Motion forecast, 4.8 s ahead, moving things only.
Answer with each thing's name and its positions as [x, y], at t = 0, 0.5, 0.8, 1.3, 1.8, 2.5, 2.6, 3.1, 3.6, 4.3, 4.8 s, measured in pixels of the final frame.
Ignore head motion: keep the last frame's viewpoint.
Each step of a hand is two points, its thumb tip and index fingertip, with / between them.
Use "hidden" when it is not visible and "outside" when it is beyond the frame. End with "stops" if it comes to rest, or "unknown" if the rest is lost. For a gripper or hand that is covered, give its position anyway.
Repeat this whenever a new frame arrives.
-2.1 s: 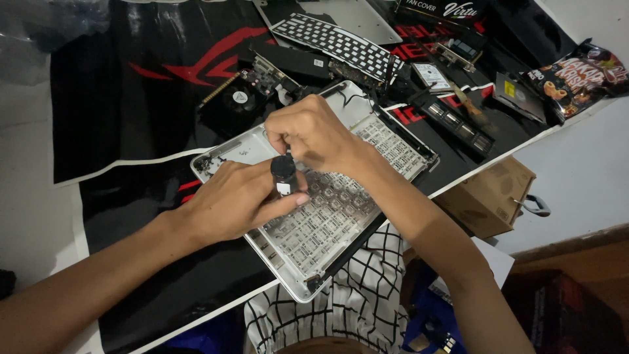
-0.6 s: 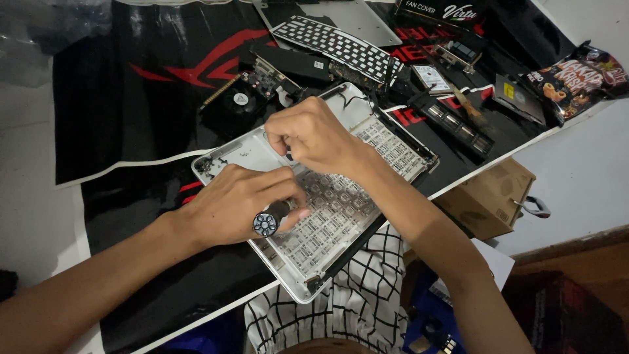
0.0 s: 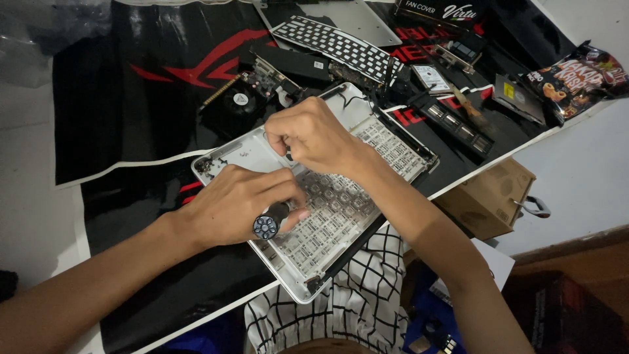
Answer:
black and white precision screwdriver: [276, 214] [276, 214] [276, 215] [276, 215] [276, 215] [276, 216] [276, 216] [276, 215] [275, 215] [279, 205] [331, 198]
left hand: [302, 207]/[295, 206] [301, 208]/[296, 207] [301, 207]/[296, 206] [300, 207]/[295, 207] [300, 207]/[295, 206] [300, 207]/[295, 207] [300, 207]/[295, 206] [301, 208]/[294, 207] [300, 207]/[293, 208] [307, 214]/[291, 195] [298, 220]/[305, 190]
right hand: [286, 129]/[287, 153] [286, 128]/[286, 154] [286, 128]/[285, 153] [286, 128]/[286, 154] [286, 128]/[286, 154] [284, 128]/[286, 154] [284, 129]/[286, 155] [284, 130]/[286, 154] [282, 129]/[281, 159] [287, 252]/[299, 184] [316, 212]/[327, 188]

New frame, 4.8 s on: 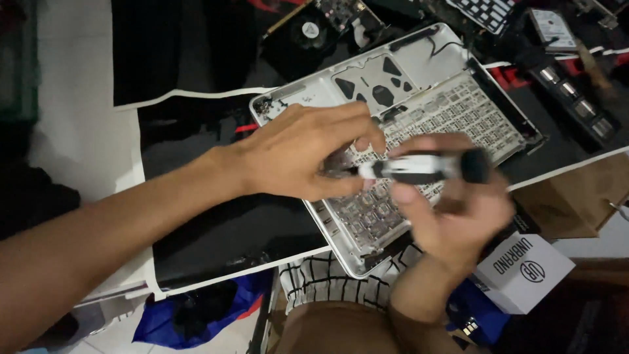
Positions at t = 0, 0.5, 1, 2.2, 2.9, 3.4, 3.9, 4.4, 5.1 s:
black and white precision screwdriver: [417, 168] [444, 164] [446, 163] [439, 158] [438, 158] [435, 176] [426, 182] [430, 189] [442, 187]
left hand: [364, 185]/[379, 151] [342, 229]/[364, 157] [335, 242]/[373, 153] [334, 241]/[372, 153] [335, 238]/[371, 153] [337, 239]/[369, 153] [339, 230]/[378, 144] [340, 235]/[381, 151] [344, 235]/[382, 156]
right hand: [396, 181]/[412, 154] [441, 177]/[447, 175] [439, 177]/[503, 112] [431, 174]/[492, 110] [402, 178]/[500, 123] [389, 195]/[487, 146] [402, 198]/[459, 151] [403, 206]/[459, 150] [403, 214]/[493, 163]

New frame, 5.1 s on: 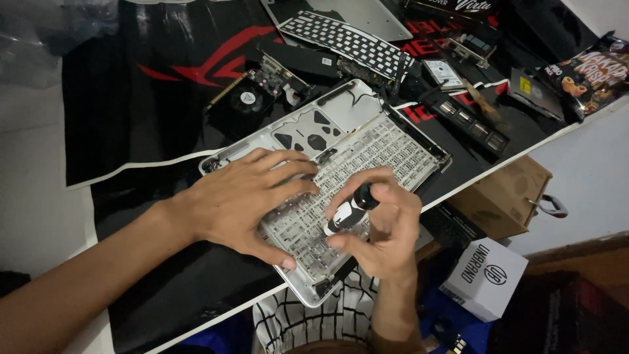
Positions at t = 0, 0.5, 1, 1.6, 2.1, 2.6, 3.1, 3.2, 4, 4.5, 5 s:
left hand: [293, 269]/[316, 193] [293, 267]/[316, 193] [293, 268]/[314, 193] [293, 266]/[316, 191] [293, 266]/[315, 191] [294, 264]/[315, 192] [294, 264]/[316, 192] [294, 264]/[316, 191] [297, 262]/[315, 194] [328, 254]/[333, 227] [325, 247]/[327, 232]
right hand: [329, 239]/[374, 188] [336, 230]/[381, 188] [341, 242]/[379, 193] [341, 246]/[379, 195] [339, 233]/[369, 185] [341, 238]/[380, 187] [356, 228]/[395, 173] [356, 224]/[369, 193] [329, 251]/[375, 189] [340, 231]/[366, 183] [328, 232]/[363, 181]

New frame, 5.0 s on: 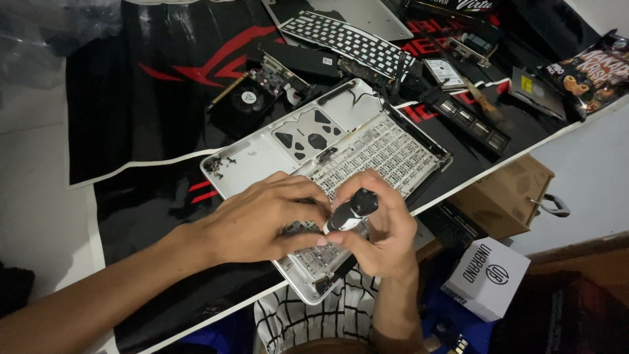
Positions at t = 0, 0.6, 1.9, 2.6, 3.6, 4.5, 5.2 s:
black and white precision screwdriver: [346, 215] [346, 213] [336, 209] [335, 210] [335, 213] [333, 211] [332, 208]
left hand: [325, 246]/[327, 231] [325, 246]/[325, 232] [323, 243]/[324, 227] [323, 245]/[325, 226] [321, 245]/[318, 228] [320, 246]/[325, 224] [320, 244]/[328, 216]
right hand: [328, 231]/[362, 180] [325, 234]/[346, 181] [317, 235]/[330, 193] [318, 235]/[328, 191] [319, 236]/[323, 196] [316, 242]/[327, 190] [322, 234]/[324, 196]

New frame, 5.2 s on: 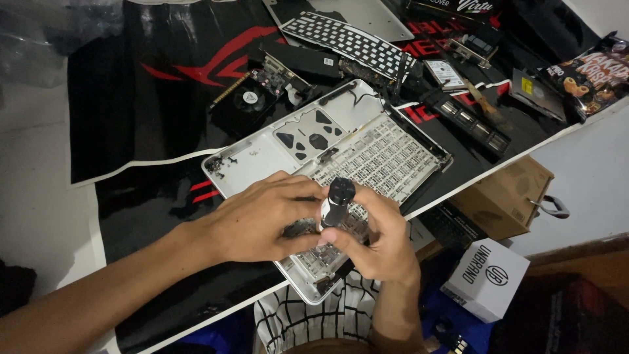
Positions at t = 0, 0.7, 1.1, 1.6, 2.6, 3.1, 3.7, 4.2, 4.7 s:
black and white precision screwdriver: [334, 208] [333, 209] [334, 210] [334, 210] [336, 211] [336, 211] [348, 208] [347, 212] [350, 212]
left hand: [322, 244]/[330, 217] [322, 245]/[329, 217] [322, 244]/[330, 220] [321, 244]/[329, 220] [322, 258]/[320, 230] [321, 267]/[324, 224] [321, 254]/[321, 234] [321, 247]/[320, 234] [320, 244]/[321, 235]
right hand: [324, 234]/[326, 197] [323, 235]/[327, 202] [322, 237]/[331, 195] [323, 237]/[330, 196] [321, 232]/[328, 201] [322, 235]/[329, 201] [330, 231]/[340, 196] stops

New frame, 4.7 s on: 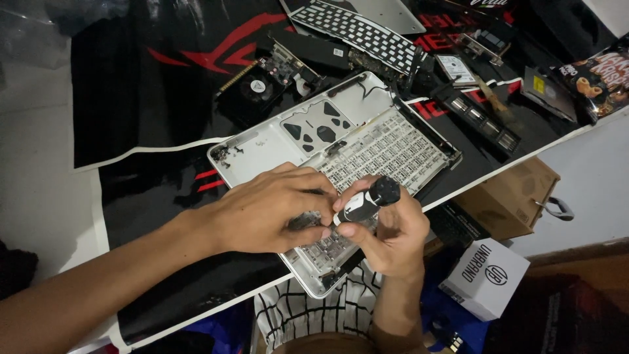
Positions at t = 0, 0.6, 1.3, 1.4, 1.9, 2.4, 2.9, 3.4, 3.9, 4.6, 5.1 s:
black and white precision screwdriver: [360, 206] [375, 204] [370, 204] [370, 204] [368, 204] stops
left hand: [327, 237]/[327, 228] [318, 198]/[319, 199] [251, 119]/[248, 114] [255, 129]/[256, 122] [258, 139]/[262, 133] [260, 140]/[263, 132] [260, 138]/[254, 135] stops

